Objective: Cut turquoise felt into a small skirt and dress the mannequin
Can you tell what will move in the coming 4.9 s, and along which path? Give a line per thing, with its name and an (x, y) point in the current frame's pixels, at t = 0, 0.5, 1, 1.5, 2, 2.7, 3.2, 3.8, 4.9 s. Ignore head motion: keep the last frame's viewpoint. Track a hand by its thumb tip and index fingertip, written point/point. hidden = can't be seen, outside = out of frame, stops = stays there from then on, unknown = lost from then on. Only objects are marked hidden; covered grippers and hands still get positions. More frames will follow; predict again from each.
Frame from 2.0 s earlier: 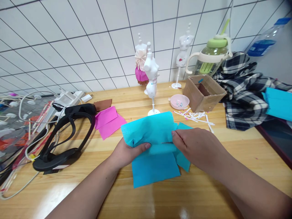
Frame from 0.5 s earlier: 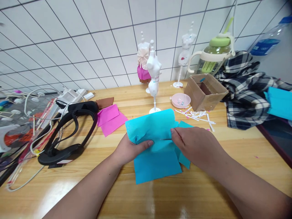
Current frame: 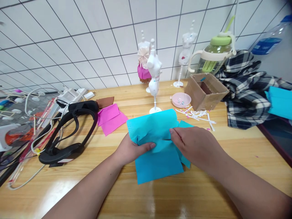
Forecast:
left hand: (156, 144)/(152, 127) (157, 145)/(154, 128) (158, 146)/(153, 128) (160, 149)/(158, 131) (160, 149)/(158, 131) (154, 138)/(157, 128) (157, 143)/(154, 123) (157, 144)/(146, 113) (157, 143)/(139, 111)
right hand: (171, 130)/(178, 143) (171, 131)/(178, 144) (173, 131)/(180, 144) (170, 134)/(177, 145) (169, 133)/(176, 145) (168, 132)/(177, 144) (169, 132)/(177, 143) (166, 134)/(172, 144) (167, 133)/(173, 144)

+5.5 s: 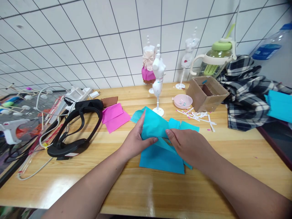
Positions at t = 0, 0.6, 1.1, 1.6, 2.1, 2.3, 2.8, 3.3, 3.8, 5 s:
black thread snips: (167, 141) (167, 141) (166, 141) (164, 142) hidden hidden hidden hidden hidden (159, 137)
left hand: (159, 138)/(143, 109) (159, 139)/(144, 109) (159, 140)/(145, 111) (160, 141)/(146, 112) (160, 141)/(146, 112) (160, 142)/(146, 111) (161, 142)/(149, 112) (161, 144)/(155, 118) (162, 145)/(158, 122) (161, 144)/(160, 130)
right hand: (167, 132)/(173, 143) (167, 134)/(172, 143) (165, 134)/(172, 143) (164, 135)/(171, 143) (163, 136)/(170, 144) (162, 136)/(169, 144) (161, 137)/(169, 144) (160, 138)/(168, 144) (158, 139)/(167, 145) (163, 134)/(172, 139)

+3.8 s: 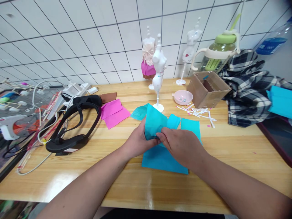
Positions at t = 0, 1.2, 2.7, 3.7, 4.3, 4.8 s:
black thread snips: hidden (159, 133) (159, 137) (156, 139) (155, 139) (154, 142)
left hand: (161, 140)/(158, 118) (160, 140)/(160, 126) (161, 145)/(161, 128) (159, 146)/(159, 131) (160, 147)/(158, 133) (159, 146)/(165, 134)
right hand: (158, 134)/(167, 141) (163, 130)/(171, 135) (163, 131)/(170, 138) (157, 134)/(164, 139) stops

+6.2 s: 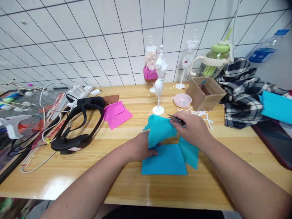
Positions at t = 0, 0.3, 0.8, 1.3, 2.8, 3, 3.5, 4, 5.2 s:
turquoise felt sheet: (160, 128) (163, 115) (168, 154) (161, 133) (152, 138) (151, 138) (157, 145) (159, 141) (158, 141)
turquoise felt offcut: (155, 150) (151, 146) (127, 124) stops
black thread snips: (177, 120) (184, 117) (174, 134) (171, 117) (175, 121) (179, 119) (173, 128) (173, 121) (170, 124)
small turquoise felt piece: (174, 122) (174, 122) (174, 122) hidden (172, 126) (174, 126) (164, 131) (163, 128) (161, 129)
right hand: (172, 122)/(173, 123) (177, 117)/(176, 117) (166, 141)/(165, 141) (169, 122)/(167, 123) (176, 122)/(168, 120) (179, 121)/(175, 118) (169, 133)/(165, 125) (170, 126)/(166, 121) (169, 127)/(164, 123)

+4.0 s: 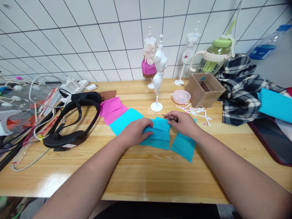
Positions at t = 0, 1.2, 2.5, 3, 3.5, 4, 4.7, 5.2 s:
turquoise felt sheet: (156, 138) (155, 138) (154, 137) (153, 138) (153, 148) (153, 145) (152, 119) (153, 121)
black thread snips: (171, 118) (168, 121) (170, 123) (169, 125) (165, 129) (169, 122) (175, 114) (168, 119)
small turquoise felt piece: (161, 125) (158, 126) (161, 127) (160, 129) (158, 136) (159, 132) (167, 124) (176, 115)
left hand: (151, 132)/(152, 129) (149, 128)/(152, 127) (149, 135)/(149, 126) (148, 124)/(147, 122) (153, 134)/(150, 130) (152, 135)/(150, 133) (147, 114)/(145, 109) (156, 122)/(154, 118)
right hand: (168, 123)/(164, 118) (168, 124)/(162, 120) (167, 127)/(164, 123) (166, 129)/(162, 125) (163, 134)/(157, 127) (164, 126)/(164, 126) (164, 119)/(166, 122) (156, 125)/(159, 122)

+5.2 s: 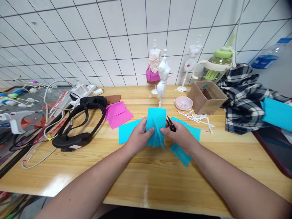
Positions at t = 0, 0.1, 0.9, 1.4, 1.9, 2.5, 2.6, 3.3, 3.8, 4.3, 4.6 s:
turquoise felt sheet: (156, 126) (158, 127) (159, 129) (161, 134) (157, 130) (159, 135) (161, 140) (164, 138) (160, 128) (163, 135) (163, 134)
black thread snips: (171, 124) (172, 124) (173, 123) (172, 121) (171, 124) (172, 126) (170, 127) (172, 128) (176, 121) (176, 124) (178, 125)
left hand: (159, 127)/(157, 123) (160, 128)/(160, 124) (160, 130)/(158, 125) (152, 132)/(153, 135) (149, 127)/(153, 122) (158, 135)/(154, 137) (157, 138)/(156, 140) (162, 139)/(161, 140) (159, 131)/(161, 128) (167, 146)/(161, 146) (168, 147)/(165, 147)
right hand: (159, 130)/(162, 127) (159, 129)/(161, 127) (162, 131)/(168, 128) (169, 130)/(167, 125) (161, 132)/(166, 128) (162, 129)/(162, 124) (160, 132)/(162, 128) (164, 129)/(165, 129) (165, 125)/(169, 125) (168, 122)/(168, 127) (169, 122)/(170, 126)

